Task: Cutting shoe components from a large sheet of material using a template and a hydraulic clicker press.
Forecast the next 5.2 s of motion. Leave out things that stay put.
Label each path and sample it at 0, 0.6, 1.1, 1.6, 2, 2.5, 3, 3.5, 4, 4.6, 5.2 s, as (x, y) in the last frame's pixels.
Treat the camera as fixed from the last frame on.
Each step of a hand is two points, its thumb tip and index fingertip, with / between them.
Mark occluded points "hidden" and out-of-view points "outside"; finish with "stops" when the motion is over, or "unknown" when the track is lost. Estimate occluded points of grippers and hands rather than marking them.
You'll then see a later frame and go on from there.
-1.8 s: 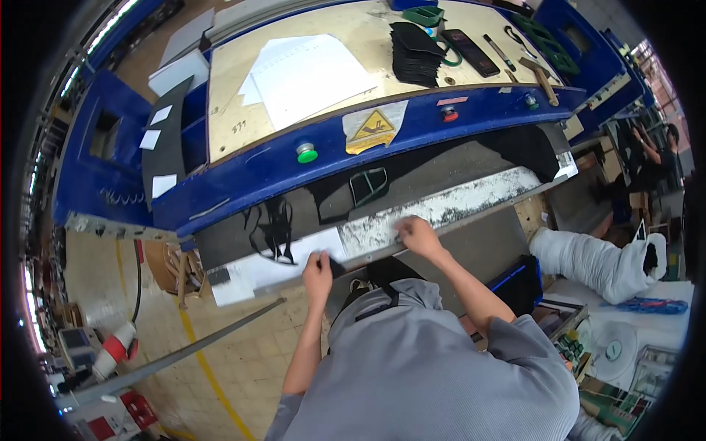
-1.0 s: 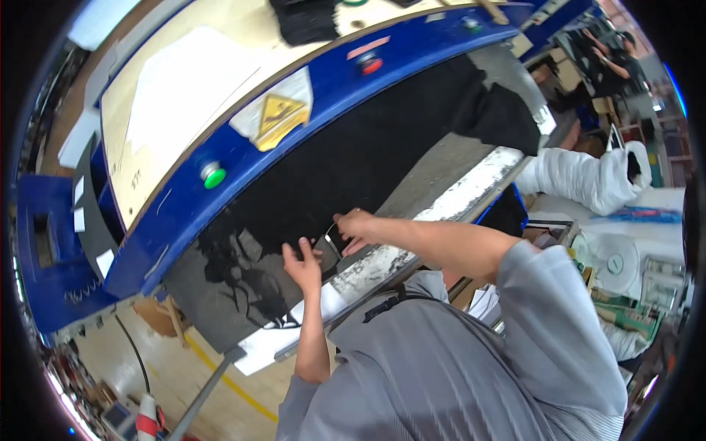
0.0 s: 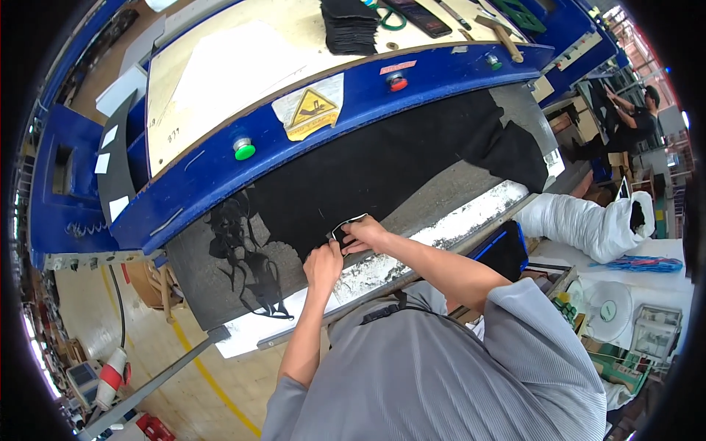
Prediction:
green metal cutting die: (349, 229) (344, 240) (355, 240) (367, 237) (367, 239) (365, 236) (371, 241) (369, 240) (409, 224) (443, 196) (443, 196)
left hand: (335, 240)/(332, 255) (333, 249)/(327, 264) (346, 254)/(344, 264) (357, 251)/(355, 264) (359, 255)/(356, 268) (356, 255)/(353, 264) (310, 237)/(311, 249) (315, 234)/(314, 248) (310, 233)/(308, 240) (360, 265)/(346, 241) (356, 249)/(352, 245)
right hand: (342, 225)/(343, 231) (334, 232)/(336, 250) (349, 225)/(350, 246) (361, 224)/(363, 242) (362, 226)/(366, 244) (360, 224)/(364, 244) (369, 224)/(373, 239) (368, 218)/(373, 231) (409, 201)/(410, 222) (410, 215)/(406, 206) (370, 247)/(376, 253)

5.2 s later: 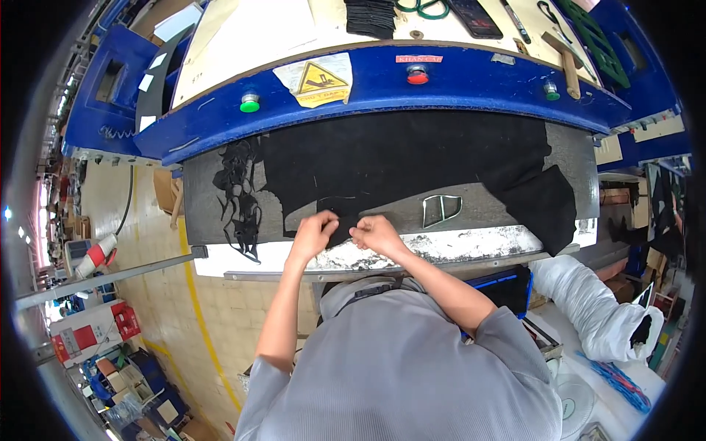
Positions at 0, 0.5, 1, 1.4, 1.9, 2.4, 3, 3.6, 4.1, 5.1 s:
black cut shoe piece: (341, 229) (340, 216) (357, 214) (355, 218) (339, 223) (344, 226) (364, 224) (353, 224) outside hidden
left hand: (336, 225)/(335, 220) (340, 206)/(334, 194) (352, 206)/(344, 193) (353, 217)/(344, 204) (336, 224)/(341, 195) (332, 209)/(354, 201) (352, 198)/(380, 206) (342, 200)/(371, 206) (370, 234)/(385, 221) (326, 181)/(319, 161)
right hand: (351, 228)/(356, 237) (352, 209)/(353, 220) (360, 209)/(367, 222) (357, 218)/(359, 204) (335, 213)/(333, 196) (343, 210)/(345, 196) (370, 196)/(374, 193) (357, 196)/(359, 191) outside (439, 222)/(443, 211)

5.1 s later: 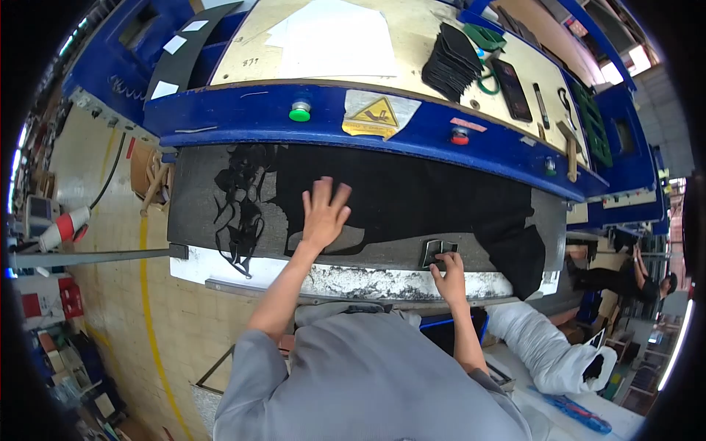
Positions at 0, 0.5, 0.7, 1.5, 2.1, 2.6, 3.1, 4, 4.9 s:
green metal cutting die: (439, 254) (437, 253) (436, 253) (313, 214) (317, 218) (315, 223) (316, 226) (314, 170) (314, 170)
grey sliding press table: (381, 256) (381, 256) (381, 256) (381, 256) (381, 256) (381, 256) (381, 256) (370, 200) (385, 176)
left hand: (338, 208)/(335, 187) (356, 213)/(359, 192) (304, 205)/(304, 183) (299, 237)/(294, 229) (297, 238)/(293, 236) (295, 242)/(292, 240) (294, 245)/(291, 242) (302, 213)/(295, 223) (316, 210)/(313, 209)
right hand: (433, 264)/(438, 255) (439, 252)/(447, 246) (441, 251)/(445, 243) (336, 208)/(336, 198) (337, 226)/(339, 208) (337, 230)/(338, 212) (337, 231)/(338, 213) (313, 119)/(325, 130) (360, 227)/(366, 215)

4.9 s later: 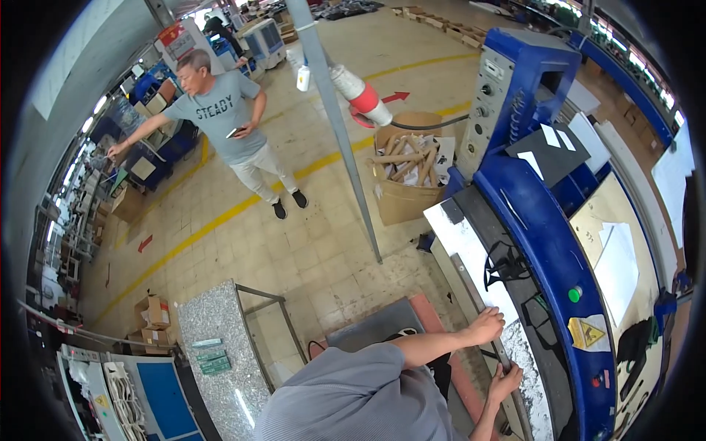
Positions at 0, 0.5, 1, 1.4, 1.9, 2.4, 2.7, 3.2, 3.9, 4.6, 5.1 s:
green metal cutting die: (535, 311) (535, 311) (508, 336) (494, 332) (522, 365) (509, 403) (501, 423) (501, 412) (501, 402) (503, 407) (503, 407)
black cut shoe piece: hidden hidden hidden hidden hidden hidden hidden hidden hidden (490, 364) (622, 364)
grey sliding press table: (524, 347) (508, 358) (473, 382) stops
left hand: (499, 331)/(497, 328) (474, 346)/(467, 342) (498, 336)/(492, 331) (483, 341)/(483, 330) (476, 340)/(491, 325) (478, 342)/(488, 331) (476, 354)/(482, 349) (490, 337)/(497, 324) (497, 319)/(500, 310) (487, 358)/(493, 349) (469, 332)/(473, 327)
right hand: (501, 366)/(511, 363) (504, 352)/(505, 352) (515, 335)/(508, 335) (510, 327)/(503, 328) (516, 361)/(505, 359) (467, 418)/(461, 411) (498, 428)/(492, 421) (504, 414)/(496, 410) (504, 406)/(498, 405) (494, 374)/(490, 378) (631, 366)/(635, 363)

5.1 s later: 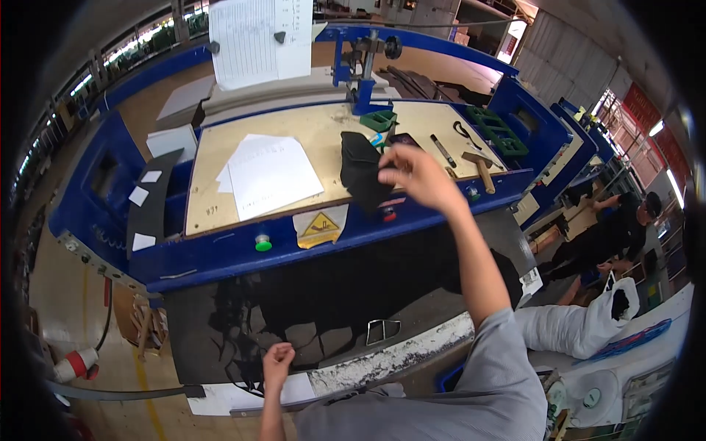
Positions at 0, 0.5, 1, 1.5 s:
black cut shoe piece: (372, 194) (354, 144) hidden hidden
left hand: (291, 352)/(288, 347) (285, 366)/(282, 362) (280, 354)/(278, 347) (287, 331)/(283, 321)
right hand: (381, 179)/(381, 171) (347, 135)/(346, 129) (339, 149)/(346, 138) (345, 344)/(351, 333)

